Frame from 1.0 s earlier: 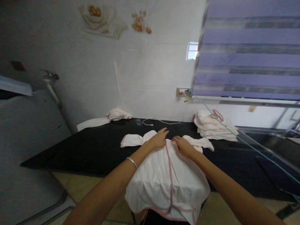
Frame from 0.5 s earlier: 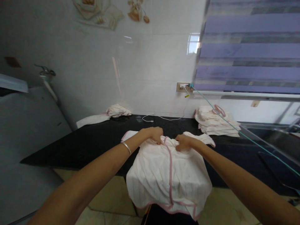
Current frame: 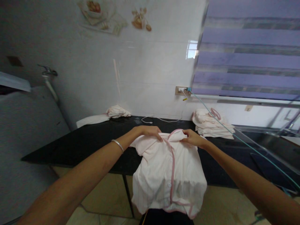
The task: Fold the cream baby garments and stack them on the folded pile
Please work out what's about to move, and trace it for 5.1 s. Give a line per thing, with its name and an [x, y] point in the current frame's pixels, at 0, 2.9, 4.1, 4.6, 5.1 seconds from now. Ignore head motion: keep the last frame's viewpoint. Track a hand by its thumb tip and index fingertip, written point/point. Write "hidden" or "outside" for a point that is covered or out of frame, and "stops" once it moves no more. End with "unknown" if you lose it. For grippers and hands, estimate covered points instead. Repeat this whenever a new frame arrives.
cream baby garment with pink trim: [171, 170] [174, 182] [191, 162] [177, 165] [175, 163]
left hand: [161, 142]/[158, 140] [155, 136]/[145, 142] [143, 105]/[145, 112] [155, 119]/[147, 122] [158, 125]/[155, 124]
right hand: [181, 141]/[177, 140] [211, 162]/[210, 155] [240, 103]/[236, 106] [190, 125]/[200, 131] [180, 127]/[187, 131]

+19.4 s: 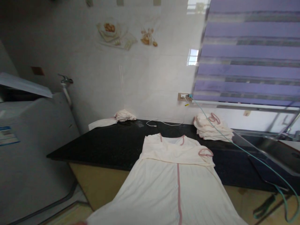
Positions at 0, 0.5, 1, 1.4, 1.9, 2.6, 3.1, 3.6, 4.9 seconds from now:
cream baby garment with pink trim: hidden [175, 156] [171, 157] [173, 157] [188, 155] [195, 158] [196, 159] [200, 162] [212, 116]

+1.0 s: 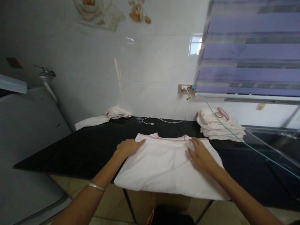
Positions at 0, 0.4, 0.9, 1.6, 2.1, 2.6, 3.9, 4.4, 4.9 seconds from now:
cream baby garment with pink trim: [170, 165] [172, 164] [191, 165] [201, 167] [202, 168] [206, 171] [219, 114] stops
right hand: [190, 149]/[189, 141] [170, 157]/[170, 149] [179, 155]/[174, 155] [206, 147]/[205, 145] [209, 137]/[208, 135] [196, 153]/[190, 136] [232, 106]/[244, 104] unknown

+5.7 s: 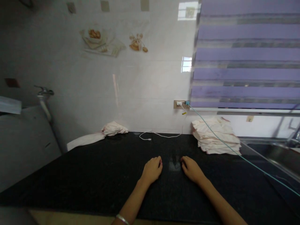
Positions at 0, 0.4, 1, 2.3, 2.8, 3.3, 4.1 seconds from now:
cream baby garment with pink trim: [114, 129] [114, 129] [114, 129] [114, 129] [116, 132] [135, 151] [165, 159]
left hand: [162, 164]/[162, 165] [161, 163]/[162, 165] [161, 164]/[162, 165] [122, 133]/[118, 127] [126, 137]/[122, 138] [163, 163]/[164, 162] [165, 156]/[159, 154]
right hand: [184, 165]/[181, 164] [185, 165]/[183, 165] [186, 165]/[183, 165] [183, 168]/[182, 170] [183, 168]/[181, 169] [181, 168]/[181, 165] [208, 149]/[207, 149]

